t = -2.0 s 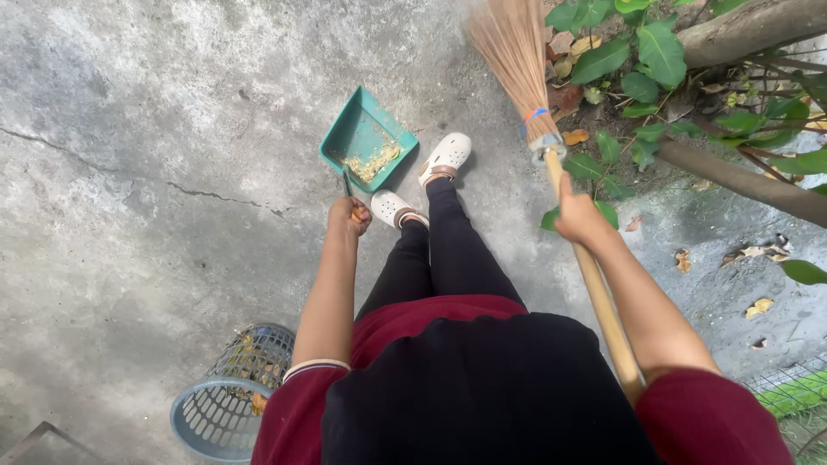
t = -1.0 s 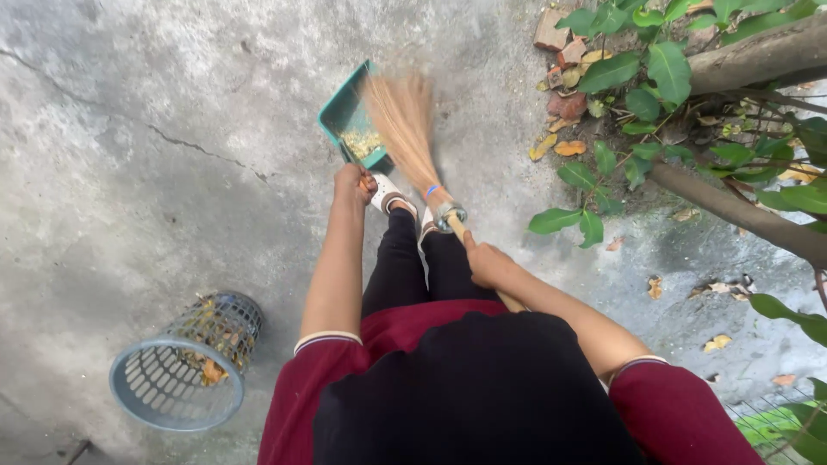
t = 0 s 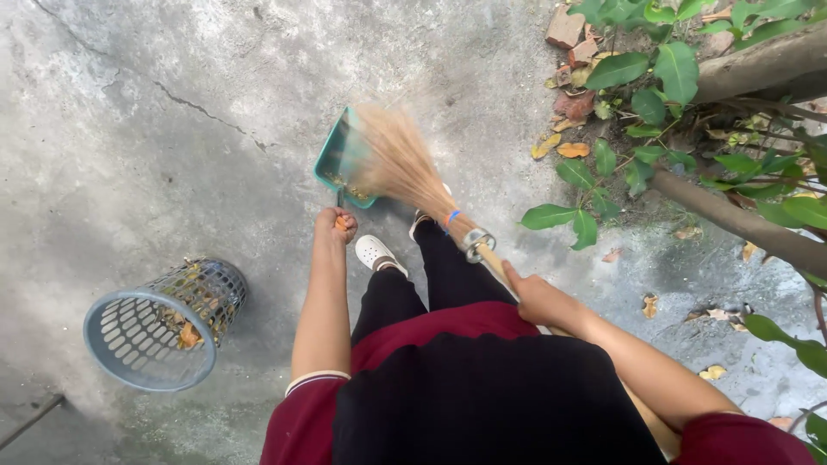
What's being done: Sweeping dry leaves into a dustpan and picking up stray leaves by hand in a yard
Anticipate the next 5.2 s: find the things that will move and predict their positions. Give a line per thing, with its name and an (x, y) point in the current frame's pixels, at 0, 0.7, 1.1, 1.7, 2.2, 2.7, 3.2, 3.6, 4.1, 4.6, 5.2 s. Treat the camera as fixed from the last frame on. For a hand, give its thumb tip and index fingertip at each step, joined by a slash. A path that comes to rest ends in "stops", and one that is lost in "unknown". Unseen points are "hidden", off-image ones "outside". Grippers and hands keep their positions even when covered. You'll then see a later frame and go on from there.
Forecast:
stick broom with wooden handle: (478, 244) (441, 282) (448, 238) (423, 299) (393, 293) (372, 227) (392, 349) (324, 301) (358, 428) (328, 388) (328, 398)
teal long-handled dustpan: (341, 160) (327, 177) (344, 203) (339, 240) (305, 245) (315, 258) (308, 299) (294, 331) (290, 357) outside outside
pile of yellowish leaf scraps: (367, 120) (367, 120) (367, 120) (367, 120) (367, 120) (367, 120) (367, 120) (367, 120) (367, 120) outside outside
left hand: (348, 214)/(342, 213) (330, 242)/(322, 242) (333, 262)/(325, 262) (316, 297)/(311, 298) (317, 295)/(311, 298) (333, 328)/(327, 330) (323, 350)/(318, 354) (317, 370)/(313, 373) (308, 408)/(305, 409) outside outside
right hand: (524, 308)/(507, 262) (485, 343)/(466, 297) (462, 303)/(465, 261) (463, 369)/(452, 323) (435, 341)/(415, 301) (420, 282)/(401, 241) (447, 395)/(426, 354) (371, 339)/(350, 306) outside/(392, 435) (364, 428)/(368, 413) (364, 430)/(368, 413)

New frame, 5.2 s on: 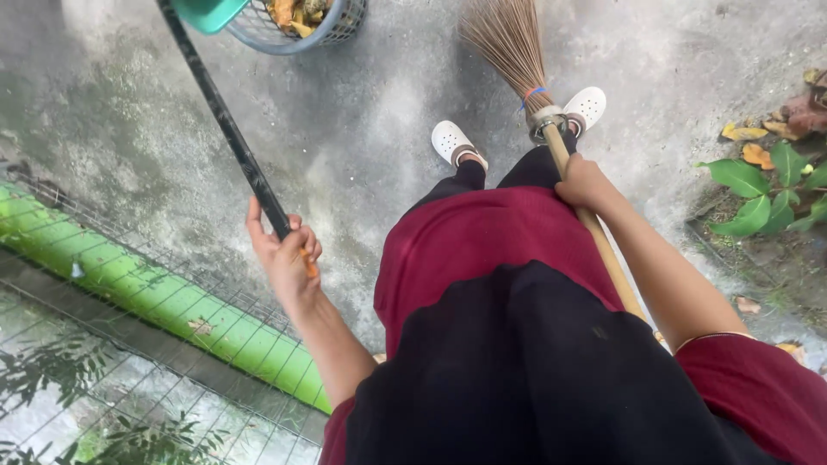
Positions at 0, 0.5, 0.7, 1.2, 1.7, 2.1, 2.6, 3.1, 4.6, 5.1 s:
stick broom with wooden handle: (547, 123) (549, 129) (548, 130) (562, 134) (669, 176) (768, 227) (747, 281) (508, 316) (482, 288) (498, 359)
teal long-handled dustpan: (207, 13) (236, 5) outside outside outside outside outside (643, 291) (584, 268) (620, 273)
pile of yellowish leaf scraps: (339, 10) outside outside hidden hidden hidden hidden hidden hidden hidden
left hand: (307, 233)/(250, 199) (349, 197)/(306, 168) (356, 200)/(313, 168) (348, 202)/(299, 159) (465, 129)/(436, 66) (703, 118)/(715, 84) (795, 123)/(809, 106) (661, 218)/(671, 212) (578, 226)/(585, 224) (635, 220)/(645, 215)
right hand: (559, 185)/(572, 172) (560, 191)/(573, 178) (559, 192)/(571, 178) (559, 190)/(570, 187) (623, 216)/(639, 222) (715, 250)/(714, 251) (708, 275)/(695, 275) (492, 296)/(486, 289) (466, 273)/(463, 281) (473, 343)/(478, 353)

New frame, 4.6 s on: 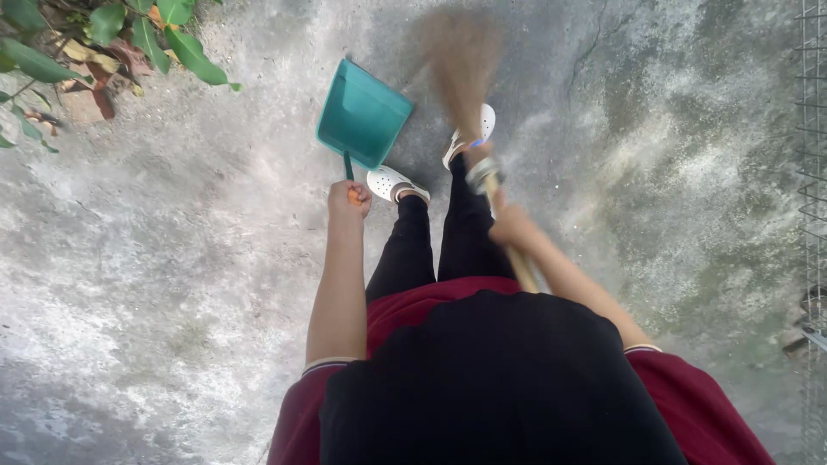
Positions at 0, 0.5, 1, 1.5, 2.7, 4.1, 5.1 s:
stick broom with wooden handle: (485, 174) (523, 110) (419, 212) (363, 98) (386, 251) (617, 187) outside
teal long-handled dustpan: (363, 115) (328, 120) (292, 146) (269, 170) (282, 163) (352, 126) outside
left hand: (359, 185)/(352, 187) (308, 202)/(299, 205) (295, 196)/(288, 198) (270, 238)/(262, 240) (267, 233)/(261, 233) (337, 216)/(325, 219) outside
right hand: (489, 227)/(500, 194) (535, 183)/(542, 138) (459, 255)/(442, 217) (393, 146)/(382, 112) (415, 302)/(405, 260) (599, 252)/(595, 239) (801, 58)/(822, 48)

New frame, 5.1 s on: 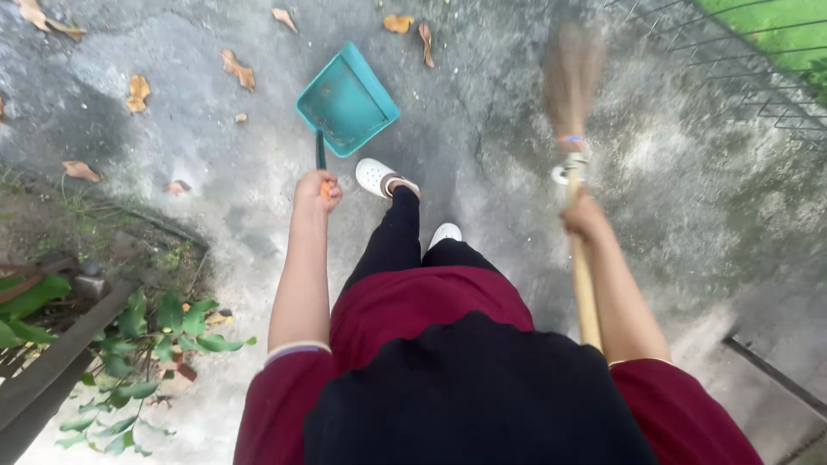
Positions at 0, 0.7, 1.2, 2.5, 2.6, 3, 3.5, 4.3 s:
stick broom with wooden handle: (571, 169) (517, 188) (413, 209) (495, 165) (534, 141) (448, 147) (579, 66) (531, 111)
teal long-handled dustpan: (346, 101) (321, 99) (287, 131) (271, 127) (275, 120) (338, 83) (379, 73) (438, 53)
left hand: (336, 179)/(325, 178) (301, 189)/(293, 189) (284, 199)/(277, 198) (289, 194)/(282, 194) (300, 188)/(292, 187) (342, 146)/(336, 146) (368, 159)/(357, 163) (415, 139)/(409, 141)
right hand: (561, 218)/(578, 192) (515, 235)/(524, 197) (417, 239)/(411, 205) (471, 216)/(481, 177) (502, 185)/(517, 155) (455, 171)/(455, 131) (634, 62)/(631, 28) (609, 96)/(600, 80)

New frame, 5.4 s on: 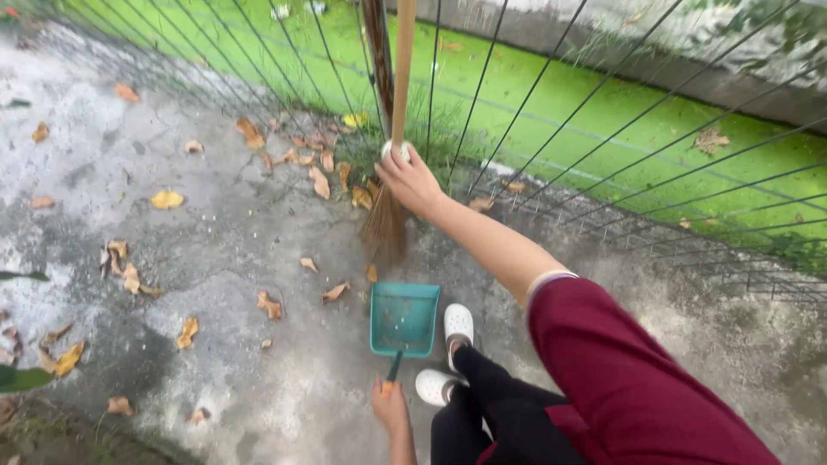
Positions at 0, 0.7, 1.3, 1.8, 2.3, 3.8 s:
stick broom with wooden handle: (397, 155) (382, 196) stops
teal long-handled dustpan: (403, 319) (456, 259) (489, 237) (485, 243) (482, 249) (470, 245)
light brown dry leaf: (517, 187) (517, 187) (517, 187) (515, 192) (503, 210) (397, 296)
left hand: (398, 386)/(377, 377) (456, 316)/(460, 322) (461, 281)/(460, 286) unknown
right hand: (390, 181)/(374, 164) (521, 323)/(518, 319) (509, 215)/(507, 204) (501, 198)/(499, 198) (494, 221)/(494, 218) (438, 216)/(431, 208)

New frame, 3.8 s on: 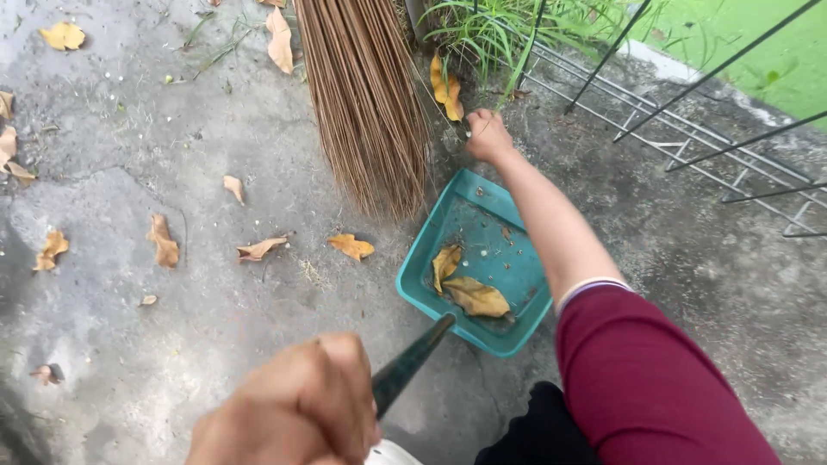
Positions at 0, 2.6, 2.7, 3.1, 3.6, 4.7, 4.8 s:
stick broom with wooden handle: (359, 78) (500, 125) (520, 132) outside hidden hidden hidden
teal long-handled dustpan: (481, 265) outside outside outside hidden outside outside
left hand: (336, 464)/outside outside outside outside unknown
right hand: (477, 140)/(467, 118) (308, 213)/(322, 164) (313, 208)/(338, 133) (308, 64)/outside unknown

